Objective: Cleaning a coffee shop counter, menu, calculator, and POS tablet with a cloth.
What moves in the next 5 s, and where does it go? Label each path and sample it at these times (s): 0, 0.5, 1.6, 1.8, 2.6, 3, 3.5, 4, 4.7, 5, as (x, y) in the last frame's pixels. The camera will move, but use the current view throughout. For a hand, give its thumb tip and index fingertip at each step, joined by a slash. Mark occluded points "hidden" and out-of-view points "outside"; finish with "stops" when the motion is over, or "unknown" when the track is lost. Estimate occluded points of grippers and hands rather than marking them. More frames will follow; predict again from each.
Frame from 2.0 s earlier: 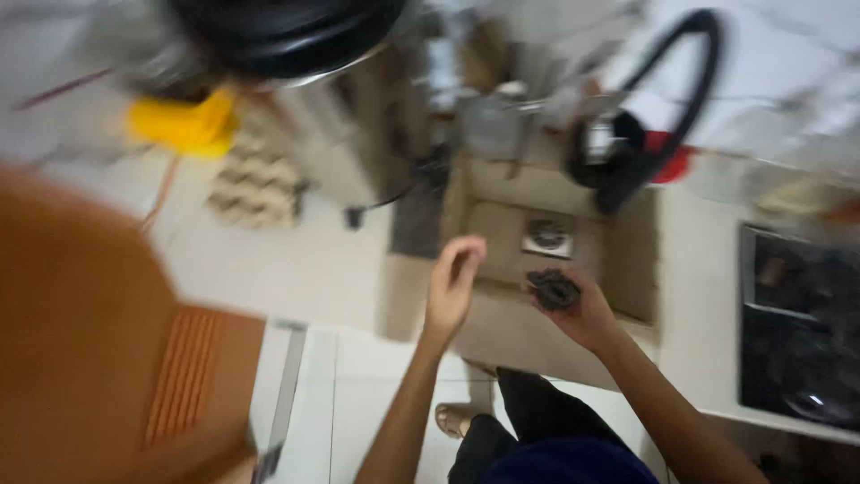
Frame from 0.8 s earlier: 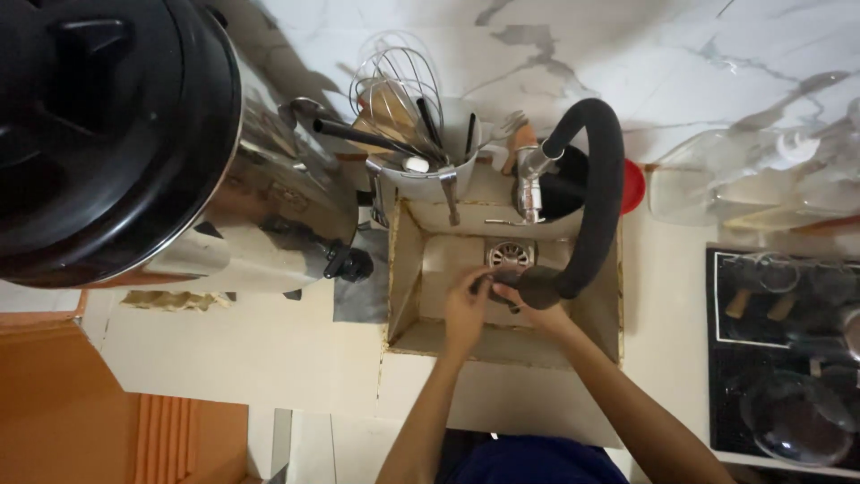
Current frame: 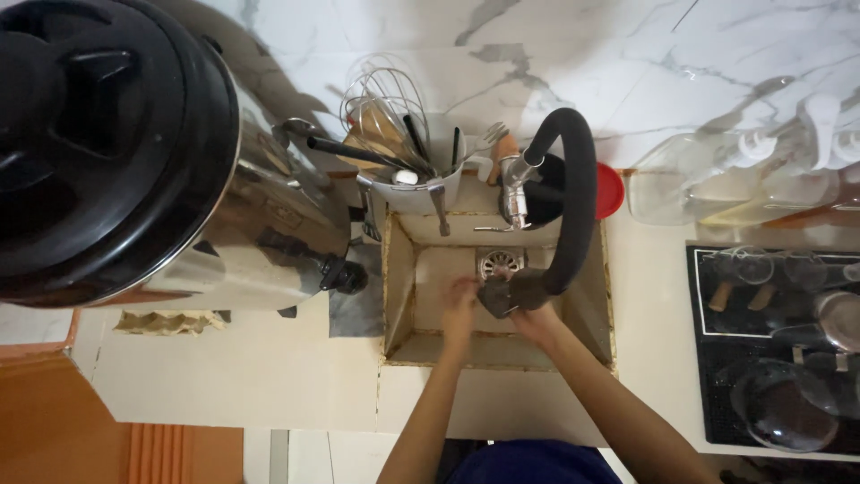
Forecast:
dark grey cloth: (497, 297) (492, 302) (502, 292) (503, 287) (507, 278) (515, 270) (515, 277) (505, 272) (512, 269) hidden
chrome faucet lever: (490, 229) (490, 229) (490, 229) (490, 229) (490, 229) (502, 206) (501, 205) (524, 191) stops
left hand: (479, 286)/(480, 278) (478, 265)/(496, 267) (495, 246)/(508, 255) (504, 247)/(515, 248) (499, 234)/(503, 257) (522, 222)/(526, 214) (489, 210)/(501, 222) (486, 200)/(493, 220) (491, 248)/(494, 256) (522, 254)/(516, 249)
right hand: (512, 274)/(500, 270) (505, 293)/(498, 285) (510, 281)/(506, 287) (511, 284)/(492, 278) (509, 276)/(486, 277) (531, 248)/(518, 246) (515, 242)/(512, 265) (514, 248)/(502, 257) (516, 250)/(513, 257) (512, 249)/(499, 257)

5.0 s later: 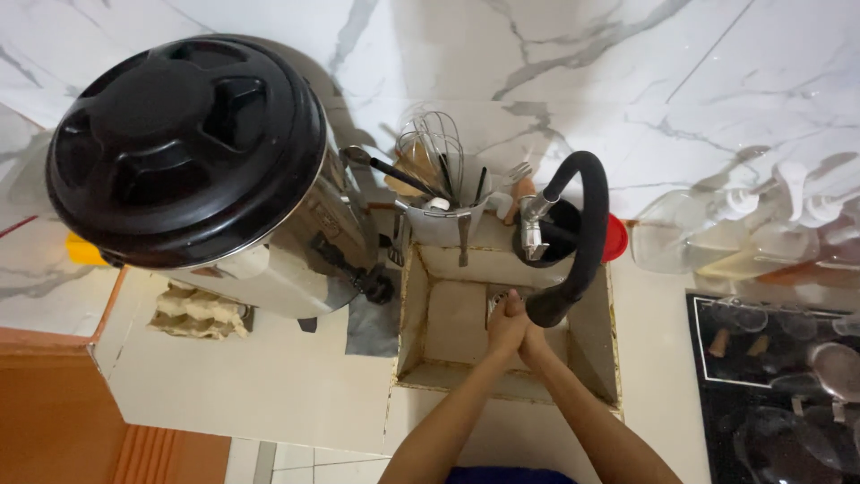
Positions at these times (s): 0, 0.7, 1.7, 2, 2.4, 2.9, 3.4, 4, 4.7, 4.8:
dark grey cloth: hidden hidden (472, 329) (343, 246) (297, 251) (237, 258) (300, 301) (300, 325) outside outside
left hand: (528, 304)/(522, 299) (522, 308)/(514, 307) (463, 342)/(454, 334) (336, 335)/(335, 321) (222, 299)/(208, 278) (215, 309)/(211, 301) (212, 338)/(208, 335) (260, 386)/(257, 383) outside outside
right hand: (519, 300)/(505, 307) (509, 319)/(506, 319) (469, 319)/(484, 307) (368, 213)/(383, 208) (200, 152)/(173, 111) (219, 300)/(251, 244) (288, 333)/(267, 302) (320, 338)/(296, 328) outside outside

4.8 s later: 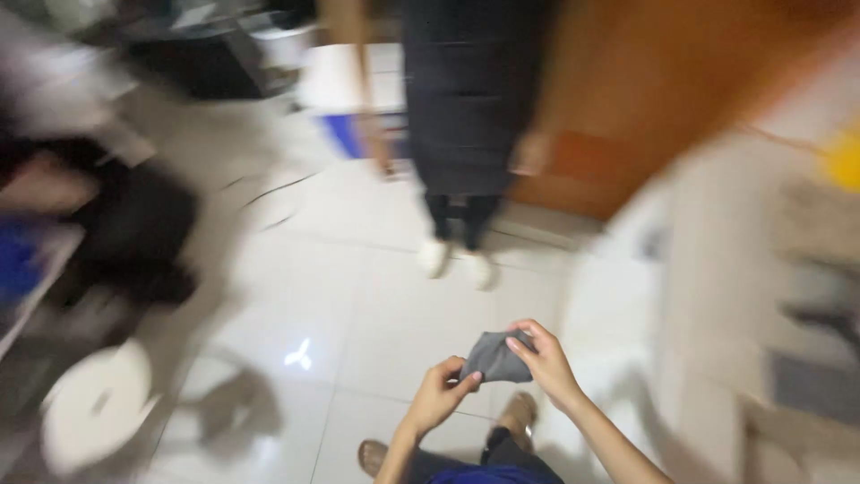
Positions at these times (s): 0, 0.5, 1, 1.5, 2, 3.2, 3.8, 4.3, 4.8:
dark grey cloth: (499, 356) (203, 402) outside outside outside outside outside outside outside
left hand: (477, 378)/(474, 379) (155, 446)/(154, 442) outside outside outside outside outside outside outside
right hand: (506, 343)/(505, 334) (242, 358)/(239, 354) (70, 472)/(77, 466) outside outside outside outside outside outside

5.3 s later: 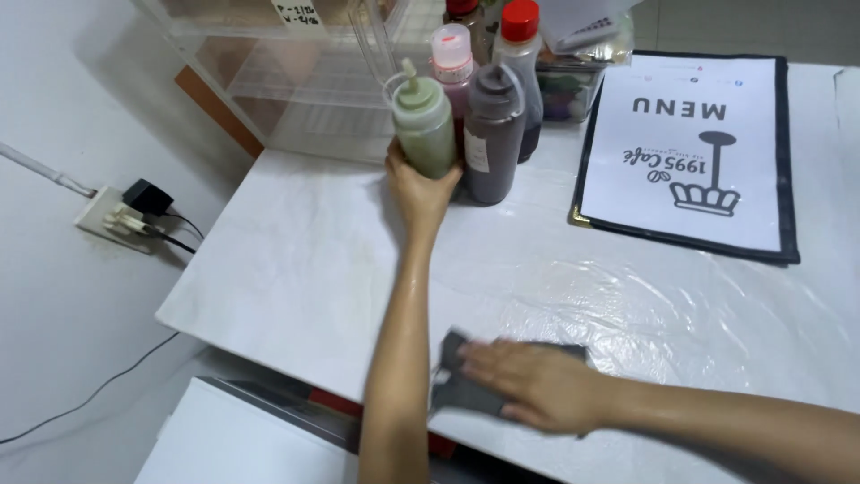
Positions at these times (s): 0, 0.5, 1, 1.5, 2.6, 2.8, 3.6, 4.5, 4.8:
dark grey cloth: (490, 376) (394, 239) (524, 265) (462, 236) (597, 341) (573, 309) (572, 292) (822, 92) outside
green squeeze bottle: (425, 128) (302, 192) (300, 166) stops
dark brown squeeze bottle: (493, 138) (493, 138) (493, 138) (372, 196) (341, 212) stops
stack of black-edged menus: (688, 152) (688, 152) (688, 152) (688, 152) (714, 152) (706, 148) (774, 123) (547, 305) (554, 315)
left hand: (459, 161)/(401, 132) (346, 210)/(276, 197) (519, 163)/(438, 110) (420, 211)/(344, 190) (697, 184)/(676, 168) (665, 204)/(618, 186) (755, 130)/(751, 122) (471, 322)/(470, 283) (467, 323)/(473, 282)
right hand: (501, 414)/(462, 371) (369, 265)/(365, 222) (507, 309)/(506, 252) (441, 263)/(439, 219) (557, 377)/(534, 347) (570, 343)/(536, 300) (569, 317)/(536, 287) (782, 99)/(818, 67) (840, 152)/outside

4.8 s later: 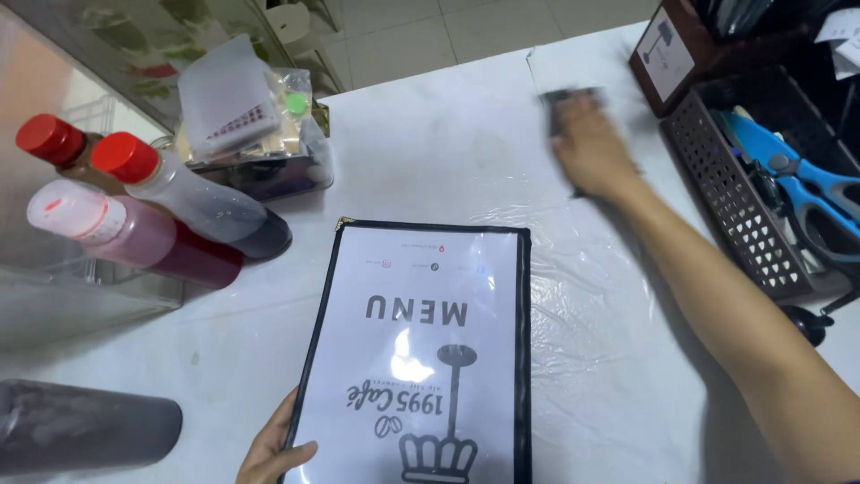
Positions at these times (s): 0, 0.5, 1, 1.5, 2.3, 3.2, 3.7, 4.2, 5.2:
dark grey cloth: (578, 121) (598, 141) (611, 274) (602, 373) (652, 256) (538, 475) (418, 241) (393, 198) (410, 165)
stack of black-edged menus: (414, 366) (408, 347) (416, 351) (397, 361) (357, 370) (610, 244) stops
clear red-capped bottle of dark syrup: (199, 199) (199, 199) (199, 199) (199, 199) (199, 199) (199, 199) (190, 206) (184, 335) (155, 394)
left hand: (310, 448)/(309, 389) (311, 421)/(303, 368) (322, 424)/(321, 373) (292, 461)/(296, 401) outside/(231, 429) (554, 307)/(507, 254) (264, 219)/(150, 233) (253, 314)/(160, 312) (252, 373)/(159, 370)
right hand: (551, 143)/(561, 102) (570, 153)/(596, 114) (587, 306)/(603, 251) (570, 402)/(570, 341) (633, 269)/(644, 226) outside/(508, 472) (396, 270)/(404, 222) (373, 224)/(380, 180) (397, 186)/(397, 148)

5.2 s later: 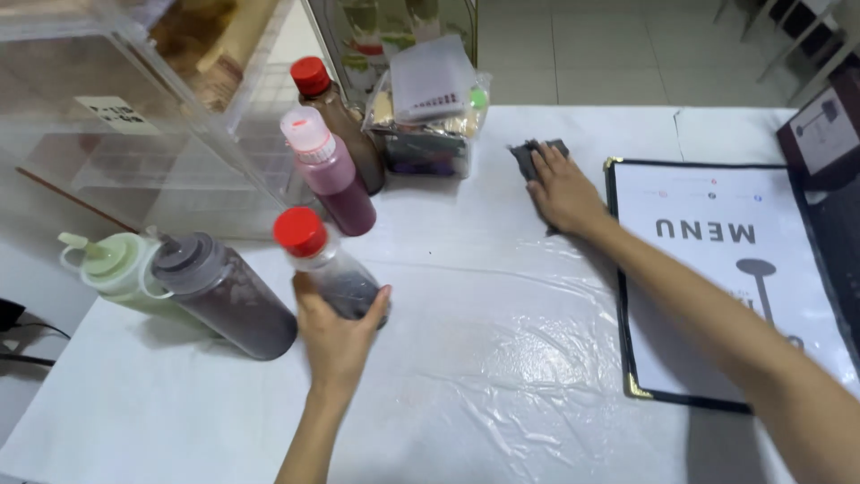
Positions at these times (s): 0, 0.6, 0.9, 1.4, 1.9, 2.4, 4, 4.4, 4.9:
dark grey cloth: (546, 168) (513, 267) (485, 244) (494, 287) (504, 266) (504, 267) outside (507, 421) outside
green squeeze bottle: (132, 276) (132, 276) (132, 276) (132, 276) (132, 276) (160, 294) (326, 235) stops
dark brown squeeze bottle: (228, 297) (228, 297) (228, 297) (234, 282) (386, 202) (382, 212) stops
clear red-capped bottle of dark syrup: (336, 272) (393, 160) (387, 145) (395, 154) stops
left hand: (390, 292)/(318, 265) (439, 191)/(364, 151) (440, 194)/(365, 159) (274, 310)/(159, 322) (432, 229)/(354, 199) (231, 292)/(129, 330) outside/(185, 477) (470, 385)/(482, 370) (693, 397)/(702, 340)
right hand: (529, 183)/(537, 151) (534, 259)/(494, 245) (479, 301)/(477, 244) (517, 308)/(487, 301) (528, 289)/(501, 274) (534, 291)/(501, 274) outside (512, 462)/(497, 417) outside

